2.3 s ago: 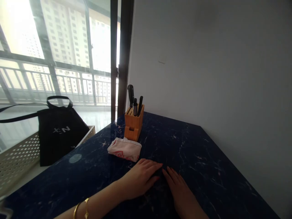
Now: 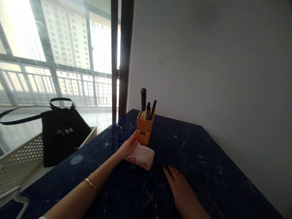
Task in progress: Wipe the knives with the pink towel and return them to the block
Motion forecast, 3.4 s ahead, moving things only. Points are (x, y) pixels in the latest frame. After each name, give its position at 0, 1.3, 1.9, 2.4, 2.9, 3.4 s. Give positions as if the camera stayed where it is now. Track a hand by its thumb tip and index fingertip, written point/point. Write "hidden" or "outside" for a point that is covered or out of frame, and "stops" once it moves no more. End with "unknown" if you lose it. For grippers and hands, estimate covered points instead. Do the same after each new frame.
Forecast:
wooden knife block: (145, 128) (172, 133) (182, 135) stops
pink towel: (141, 156) (175, 166) (186, 170) (187, 170) (182, 167) (182, 167)
black-handled cleaver: (144, 101) (173, 107) (184, 109) stops
left hand: (139, 141)/(137, 130) (165, 149)/(161, 136) (174, 151)/(170, 137) (174, 151)/(170, 138) (164, 155)/(164, 144) (159, 160)/(157, 168)
right hand: (177, 185)/(164, 169) (174, 197)/(170, 197) (172, 198)/(168, 195) (173, 198)/(168, 195) (173, 200)/(170, 198) (172, 199)/(170, 198)

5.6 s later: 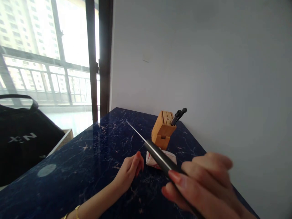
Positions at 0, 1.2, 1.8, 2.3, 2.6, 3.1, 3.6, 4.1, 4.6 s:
pink towel: (163, 159) (158, 155) (178, 159) (186, 163) (186, 163) (186, 163) (174, 159) (172, 160) (167, 173)
black-handled cleaver: (148, 145) (135, 152) (127, 157) (128, 162) (128, 163) (131, 161) (137, 166) (143, 154) (143, 155)
left hand: (138, 153)/(144, 168) (137, 145)/(139, 147) (129, 148)/(132, 154) (129, 153)/(132, 161) (130, 154)/(131, 163) (132, 153)/(135, 162) (139, 167)/(137, 168) (140, 157)/(137, 157) (139, 157)/(139, 154)
right hand: (175, 176)/(169, 175) (159, 162)/(155, 156) (177, 162)/(173, 161) (158, 150)/(154, 150) (158, 147)/(155, 151) (168, 146)/(166, 145) (176, 157)/(174, 153) (178, 153)/(179, 154) (159, 156)/(159, 160)

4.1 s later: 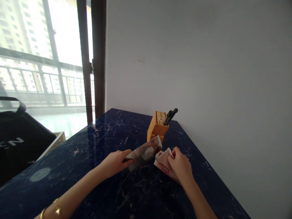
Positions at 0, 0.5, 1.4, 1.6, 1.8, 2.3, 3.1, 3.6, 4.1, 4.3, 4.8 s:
pink towel: (165, 162) (158, 177) (167, 165) (165, 163) (163, 182) (171, 165) (171, 160) (170, 164) (164, 168) (166, 168) (162, 174)
black-handled cleaver: (136, 157) (136, 158) (134, 163) (133, 163) (132, 162) (135, 168) (135, 170) (134, 170) (133, 171) (133, 171) (131, 173)
left hand: (132, 160)/(129, 161) (131, 161)/(132, 157) (131, 169)/(133, 162) (130, 167)/(131, 161) (127, 170)/(131, 160) (128, 175)/(132, 162) (130, 178)/(134, 168) (130, 178)/(134, 167) (130, 178)/(133, 169) (130, 179)/(133, 169) (126, 182)/(134, 161)
right hand: (171, 155)/(172, 156) (151, 159)/(152, 163) (151, 164)/(150, 164) (154, 164)/(154, 162) (160, 167)/(159, 163) (175, 153)/(178, 150) (157, 156)/(154, 156) (151, 159)/(151, 153) (144, 165)/(140, 162) (146, 160)/(144, 158) (133, 166)/(132, 166)

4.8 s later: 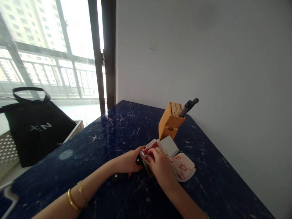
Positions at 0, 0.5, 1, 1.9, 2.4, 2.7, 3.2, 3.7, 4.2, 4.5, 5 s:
pink towel: (179, 165) (181, 168) (191, 169) (183, 172) (185, 174) (190, 174) (193, 176) (188, 176) (209, 184) (206, 181) (191, 166)
black-handled cleaver: (146, 161) (146, 159) (148, 160) (148, 159) (148, 159) (148, 161) (148, 160) (147, 162) (150, 163) (152, 162) (155, 157)
left hand: (141, 168)/(148, 150) (142, 167)/(147, 159) (142, 167)/(149, 158) (142, 167)/(146, 143) (143, 167)/(147, 143) (145, 168)/(151, 150) (144, 168)/(147, 144) (144, 168)/(148, 146) (145, 169)/(152, 155) (145, 168)/(152, 154) (146, 166)/(148, 156)
right hand: (148, 155)/(147, 154) (150, 162)/(147, 162) (161, 149)/(160, 150) (147, 156)/(146, 155) (148, 160)/(146, 160) (154, 153)/(152, 153) (156, 149)/(153, 147) (149, 153)/(146, 150) (173, 143)/(171, 140) (177, 142)/(174, 142) (186, 138)/(182, 136)

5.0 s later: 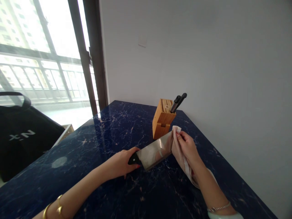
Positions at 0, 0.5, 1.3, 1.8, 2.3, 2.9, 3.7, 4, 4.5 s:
pink towel: (183, 160) (185, 159) (180, 166) (199, 172) (196, 172) (189, 170) (190, 173) (184, 173) (184, 174)
black-handled cleaver: (148, 155) (150, 151) (148, 149) (148, 150) (147, 149) (147, 147) (147, 146) stops
left hand: (139, 165)/(141, 155) (135, 157)/(138, 153) (136, 156)/(134, 156) (136, 157)/(133, 157) (136, 156)/(134, 156) (136, 156)/(134, 154) (136, 156)/(134, 155) (136, 156)/(134, 155) (136, 156)/(135, 153)
right hand: (177, 133)/(174, 132) (183, 132)/(180, 132) (175, 137)/(176, 139) (170, 141)/(169, 142) (162, 144)/(161, 145) (151, 153)/(148, 152) (151, 149)/(148, 149) (146, 153)/(143, 153) (145, 151)/(143, 151)

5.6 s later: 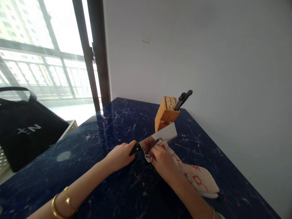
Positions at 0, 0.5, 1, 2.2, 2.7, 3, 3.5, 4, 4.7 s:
pink towel: (192, 176) (191, 175) (198, 178) (194, 177) (197, 178) (195, 177) (202, 181) (201, 179) (191, 176)
right hand: (155, 155)/(151, 157) (151, 157)/(149, 159) (158, 146)/(158, 147) (152, 151)/(152, 150) (157, 149)/(155, 149) (153, 153)/(151, 153) (158, 152)/(156, 151) (158, 147)/(158, 149) (147, 154)/(146, 154)

